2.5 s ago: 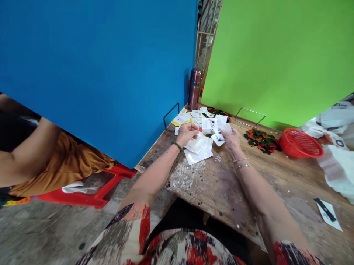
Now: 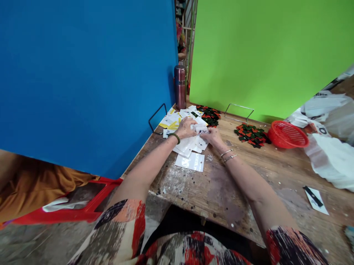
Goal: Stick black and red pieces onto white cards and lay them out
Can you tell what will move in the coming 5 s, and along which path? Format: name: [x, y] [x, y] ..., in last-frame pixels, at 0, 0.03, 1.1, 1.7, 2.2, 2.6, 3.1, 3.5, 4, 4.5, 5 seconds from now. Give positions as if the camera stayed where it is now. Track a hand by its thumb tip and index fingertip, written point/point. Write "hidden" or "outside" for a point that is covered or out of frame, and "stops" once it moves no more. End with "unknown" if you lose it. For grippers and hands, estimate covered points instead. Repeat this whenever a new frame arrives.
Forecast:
stack of white cards: [200, 130] [200, 127] [241, 159] [247, 166] [248, 166] [243, 161] [243, 158] [245, 157] [244, 155] stops
white printed card: hidden hidden hidden hidden hidden hidden hidden [267, 157] [294, 172] [295, 175] [295, 175]
left hand: [196, 134]/[197, 127] [197, 133]/[198, 127] [243, 157]/[244, 151] [251, 166]/[250, 158] [255, 166]/[251, 158] [249, 161]/[244, 153] [252, 161]/[245, 152] [255, 162]/[249, 151] [253, 160]/[247, 150] stops
right hand: [200, 135]/[202, 133] [200, 134]/[202, 133] [267, 170]/[270, 158] [304, 184]/[298, 179] [254, 164]/[253, 160] outside [252, 154]/[254, 159] [264, 152]/[264, 156] [291, 168]/[288, 167] [255, 142]/[254, 136] [254, 141]/[251, 134]

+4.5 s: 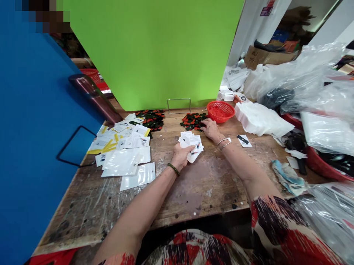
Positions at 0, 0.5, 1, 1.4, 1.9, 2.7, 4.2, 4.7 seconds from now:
stack of white cards: [191, 145] [190, 144] [190, 144] [190, 145] [188, 145] [185, 143] stops
white printed card: hidden hidden hidden hidden [198, 144] hidden hidden [218, 153]
black and red piece: hidden hidden [226, 131] [226, 141] [230, 143] stops
black and red piece: hidden hidden hidden hidden hidden hidden [204, 141] [218, 151]
left hand: [198, 145]/[192, 139] [196, 145]/[190, 138] [198, 145]/[192, 138] [198, 146]/[192, 139] [197, 144]/[190, 139] [191, 143]/[185, 138] stops
right hand: [202, 128]/[200, 123] [200, 127]/[197, 122] [227, 131]/[225, 129] [227, 142]/[226, 142] [198, 138]/[203, 141] [197, 131]/[198, 128] [207, 140]/[206, 133] [197, 139]/[198, 143]

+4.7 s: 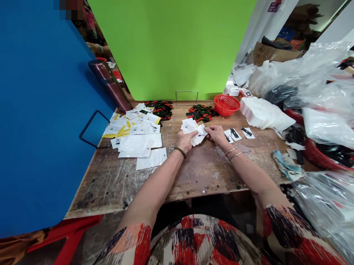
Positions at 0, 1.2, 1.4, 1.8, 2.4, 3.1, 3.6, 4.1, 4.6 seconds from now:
stack of white cards: [192, 131] [188, 127] [188, 128] [188, 127] [188, 127] [188, 129] [182, 127] stops
white printed card: [201, 131] [210, 141] [206, 140] [206, 140] [212, 137] hidden hidden [215, 140] [215, 140]
white printed card: hidden hidden hidden hidden hidden [200, 129] [205, 137] stops
black and red piece: hidden [223, 126] [212, 138] [207, 139] [212, 135] hidden hidden [217, 138] [217, 138]
left hand: [201, 130]/[193, 126] [191, 129]/[185, 124] [191, 129]/[185, 124] [191, 129]/[186, 124] [191, 129]/[186, 123] [196, 130]/[190, 125] [187, 127]/[181, 123] stops
right hand: [204, 128]/[205, 132] [221, 131]/[220, 133] [210, 140]/[208, 140] [207, 142]/[204, 141] [211, 142]/[206, 142] [202, 127]/[203, 125] [205, 133]/[207, 134] [203, 120]/[204, 119] [206, 124]/[207, 123]

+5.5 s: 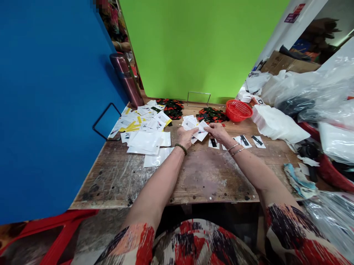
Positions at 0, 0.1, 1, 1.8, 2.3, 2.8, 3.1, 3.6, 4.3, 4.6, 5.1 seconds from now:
stack of white cards: [194, 127] [195, 128] [185, 129] [193, 134] [193, 129] [194, 130] [195, 133] [194, 130] [199, 135] [196, 134] [188, 131]
left hand: [201, 128]/[194, 124] [202, 129]/[195, 124] [193, 131]/[184, 126] [200, 138]/[196, 129] [198, 134]/[196, 126] [198, 134]/[196, 124] [201, 138]/[197, 127] [199, 136]/[196, 124] [205, 141]/[202, 131] [203, 140]/[199, 130] [196, 136]/[190, 128]
right hand: [201, 129]/[206, 130] [201, 127]/[208, 130] [201, 132]/[205, 132] [199, 127]/[199, 127] [277, 166]/[276, 167] unknown

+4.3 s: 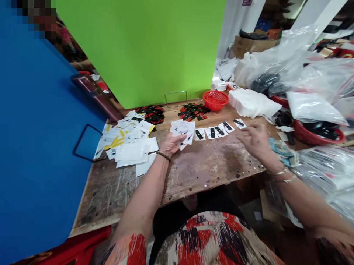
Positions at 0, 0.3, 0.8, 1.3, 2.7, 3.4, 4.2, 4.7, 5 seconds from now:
stack of white cards: [183, 132] [179, 132] [172, 131] [171, 132] [171, 129] [172, 130] [171, 129] [171, 130] [174, 130]
white printed card: hidden hidden hidden hidden hidden [201, 121] [211, 122] stops
black and red piece: hidden hidden hidden hidden hidden hidden [189, 119] [212, 120] [212, 120]
left hand: [189, 136]/[185, 128] [186, 136]/[181, 128] [180, 133]/[173, 128] [179, 133]/[172, 128] [178, 131]/[173, 125] [180, 132]/[175, 125] [179, 131]/[174, 125] [180, 131]/[174, 125] [182, 130]/[175, 124]
right hand: [238, 137]/[242, 131] [187, 128]/[193, 133] [190, 131]/[190, 129] [203, 120]/[202, 119] [179, 126]/[181, 129] [203, 120]/[203, 117] [191, 121]/[189, 121] [217, 119]/[214, 122] [195, 124]/[194, 124]

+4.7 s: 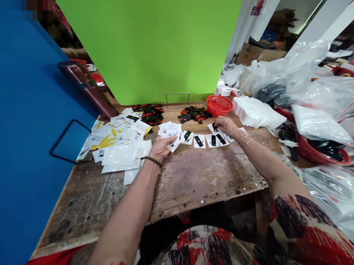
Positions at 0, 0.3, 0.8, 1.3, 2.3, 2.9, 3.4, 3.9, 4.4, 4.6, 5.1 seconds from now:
stack of white cards: [170, 134] [174, 134] [175, 133] [177, 136] [178, 139] [180, 141] [178, 137] [170, 138] stops
white printed card: hidden hidden hidden hidden [182, 130] [193, 141] [191, 137] [210, 159] stops
left hand: [179, 136]/[174, 129] [182, 136]/[175, 128] [179, 134]/[172, 130] [183, 137]/[175, 133] [186, 140]/[180, 133] [185, 144]/[182, 133] [184, 142]/[181, 132] [179, 140]/[172, 133] stops
right hand: [219, 126]/[216, 128] [196, 129]/[196, 129] [182, 126]/[187, 128] [184, 126]/[185, 127] [186, 119]/[192, 124] [192, 132]/[196, 133] [193, 133]/[196, 130] [214, 153]/[212, 149] [197, 120]/[197, 116] [195, 119]/[195, 120] [204, 122]/[203, 123]

